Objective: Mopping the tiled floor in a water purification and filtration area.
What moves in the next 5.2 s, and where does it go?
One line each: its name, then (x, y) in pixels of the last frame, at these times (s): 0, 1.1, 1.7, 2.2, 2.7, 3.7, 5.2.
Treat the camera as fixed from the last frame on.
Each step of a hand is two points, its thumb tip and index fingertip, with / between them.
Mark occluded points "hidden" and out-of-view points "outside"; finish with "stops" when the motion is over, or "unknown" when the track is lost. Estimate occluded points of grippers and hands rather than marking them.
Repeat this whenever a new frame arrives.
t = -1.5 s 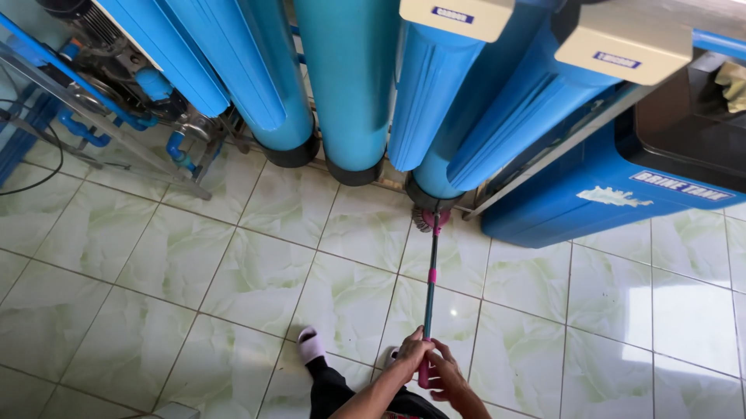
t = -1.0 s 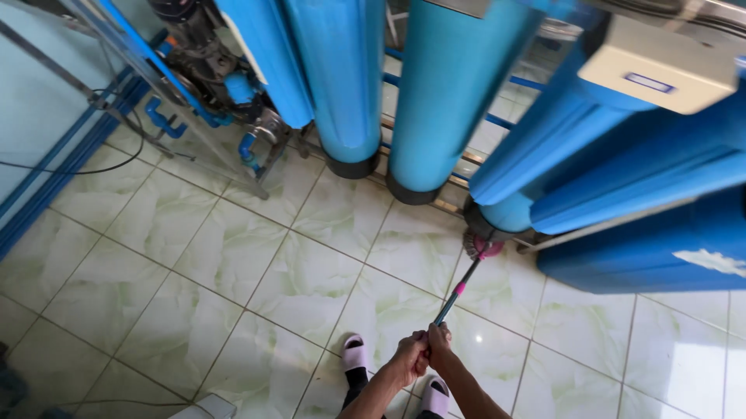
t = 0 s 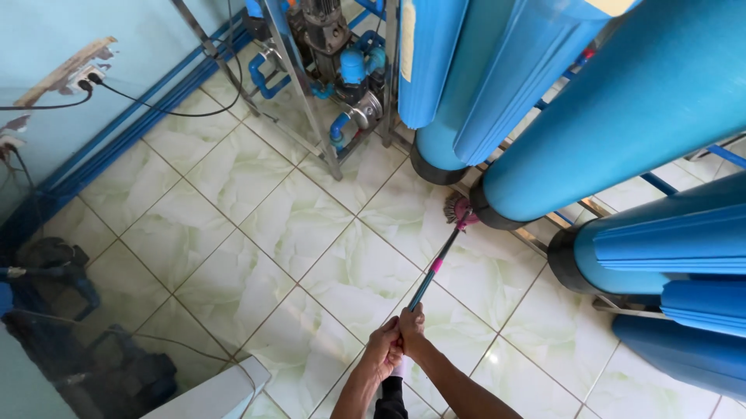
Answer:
pink and gray spin mop: (436, 265) (387, 216) (363, 228) (353, 204) (358, 219) (361, 199) (418, 297)
left hand: (399, 325)/(401, 318) (380, 279)/(381, 273) (376, 301)/(373, 288) (358, 256)/(360, 252) (371, 278)/(371, 269) (372, 251)/(374, 244) (469, 335)/(476, 331)
right hand: (408, 309)/(409, 309) (382, 263)/(382, 263) (374, 281)/(376, 275) (358, 248)/(362, 254) (373, 270)/(372, 273) (376, 249)/(376, 239) (469, 344)/(465, 328)

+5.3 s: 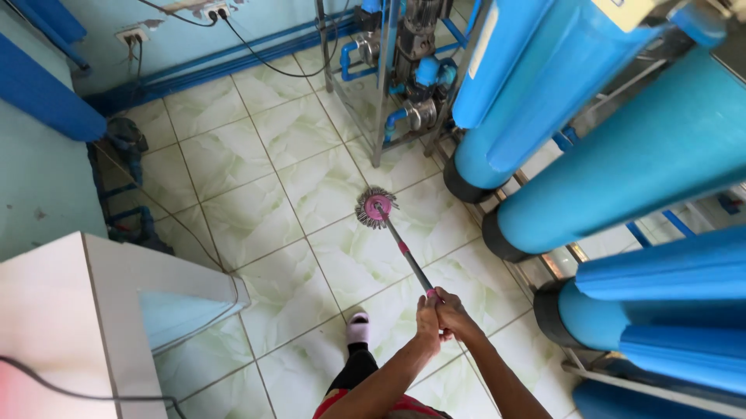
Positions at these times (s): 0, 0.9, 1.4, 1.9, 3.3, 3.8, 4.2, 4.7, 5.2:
pink and gray spin mop: (403, 248) (377, 192) (393, 222) (370, 186) (288, 56) (282, 43) (285, 47) (293, 79) (269, 69)
left hand: (431, 294)/(435, 296) (400, 241)/(402, 245) (433, 261)/(441, 272) (399, 219)/(404, 218) (304, 95)/(308, 95) (291, 82)/(295, 83) (297, 88)/(297, 95) (329, 112)/(337, 116) (297, 99)/(303, 104)
right hand: (427, 297)/(429, 291) (398, 236)/(401, 231) (435, 258)/(434, 257) (397, 211)/(400, 212) (296, 82)/(302, 81) (289, 75)/(297, 73) (294, 82)/(301, 80) (322, 102)/(322, 102) (289, 88)/(293, 89)

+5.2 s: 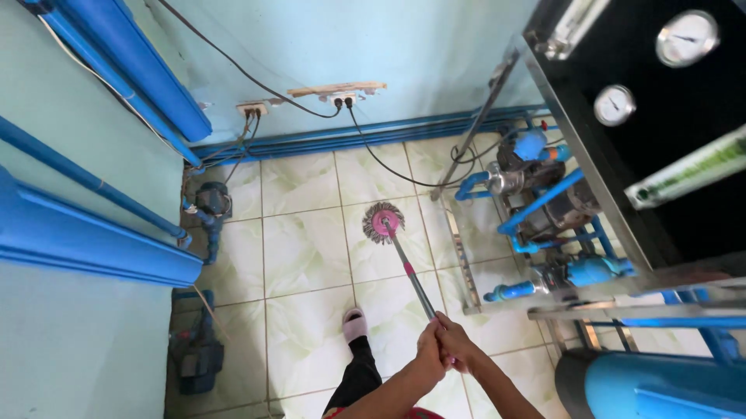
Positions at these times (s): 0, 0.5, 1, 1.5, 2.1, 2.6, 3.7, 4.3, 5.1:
pink and gray spin mop: (409, 269) (368, 168) (369, 215) (368, 299) (343, 219) (312, 150) (304, 167) (229, 181) (217, 152)
left hand: (433, 317)/(441, 331) (374, 215)/(379, 218) (384, 270)/(393, 275) (406, 338)/(413, 354) (372, 257)/(373, 264) (331, 185)/(330, 185) (308, 222)/(310, 217) (255, 224)/(255, 220) (241, 188)/(243, 198)
right hand: (435, 322)/(435, 310) (378, 209)/(378, 207) (386, 263)/(389, 257) (411, 347)/(405, 341) (369, 257)/(369, 247) (329, 182)/(331, 180) (301, 212)/(303, 206) (251, 217)/(249, 214) (250, 187)/(255, 184)

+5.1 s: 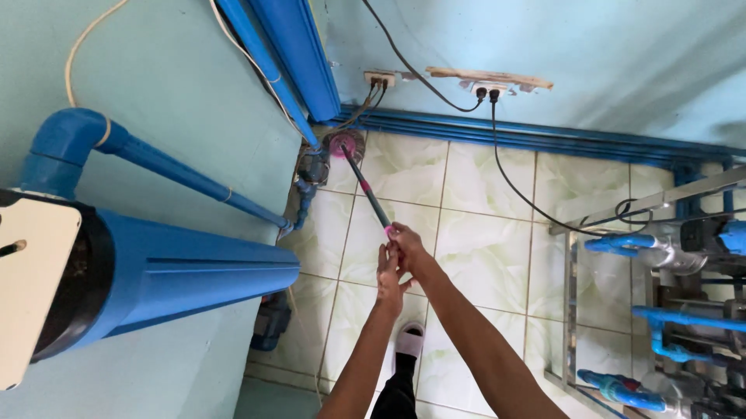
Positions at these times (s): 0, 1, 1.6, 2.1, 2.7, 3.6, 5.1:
pink and gray spin mop: (365, 186) (358, 230) (390, 334) (357, 293) (339, 330) (325, 306) (358, 346)
left hand: (391, 250)/(383, 249) (389, 295)/(388, 289) (438, 399)/(451, 406) (390, 338)/(397, 349) (384, 374)/(393, 389) (365, 346)/(374, 358) (420, 394)/(412, 390)
right hand: (388, 231)/(391, 224) (386, 278)/(387, 271) (446, 413)/(439, 395) (391, 346)/(393, 348) (384, 391)/(381, 391) (363, 361)/(358, 363) outside/(414, 406)

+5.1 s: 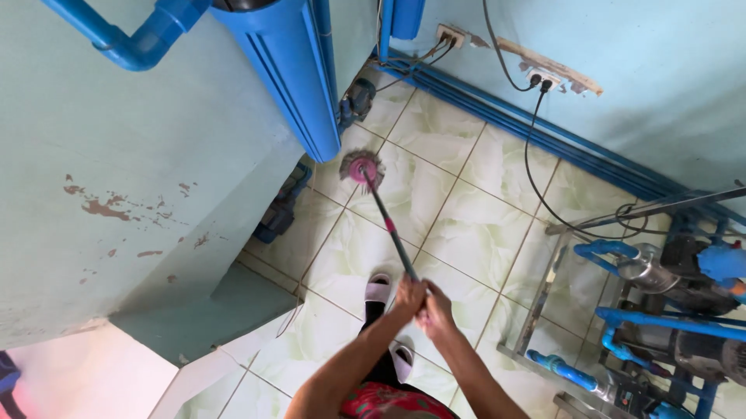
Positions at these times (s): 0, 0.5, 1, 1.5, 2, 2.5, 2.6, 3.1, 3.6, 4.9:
pink and gray spin mop: (389, 225) (394, 245) (345, 284) (373, 333) (343, 339) (360, 349) (359, 344) (421, 378) (389, 335) outside
left hand: (423, 284)/(416, 281) (426, 304)/(431, 313) (408, 352)/(413, 358) (444, 369)/(460, 378) (405, 379)/(421, 384) (429, 380)/(448, 388) (423, 378)/(439, 385) outside (421, 403)/outside outside
right hand: (423, 293)/(420, 279) (423, 316)/(415, 314) (396, 350)/(386, 340) (457, 398)/(445, 372) (427, 412)/(403, 382) (447, 411)/(430, 383) (443, 412)/(423, 384) outside outside outside

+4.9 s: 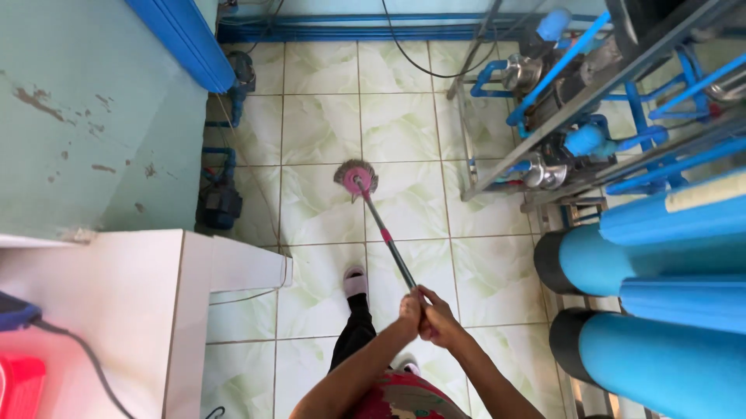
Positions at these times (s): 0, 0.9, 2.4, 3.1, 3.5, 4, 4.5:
pink and gray spin mop: (387, 236) (358, 227) (312, 280) (357, 304) (429, 308) (446, 255) (463, 270)
left hand: (414, 285)/(426, 294) (386, 263)/(393, 280) (349, 313)/(363, 325) (400, 347)/(415, 354) (458, 372)/(465, 381) (454, 313)/(458, 338) (455, 324)/(456, 346)
right hand: (420, 295)/(417, 284) (389, 272)/(388, 270) (354, 326)/(349, 314) (417, 368)/(408, 354) (474, 399)/(469, 384) (462, 335)/(461, 322) (457, 341)/(459, 333)

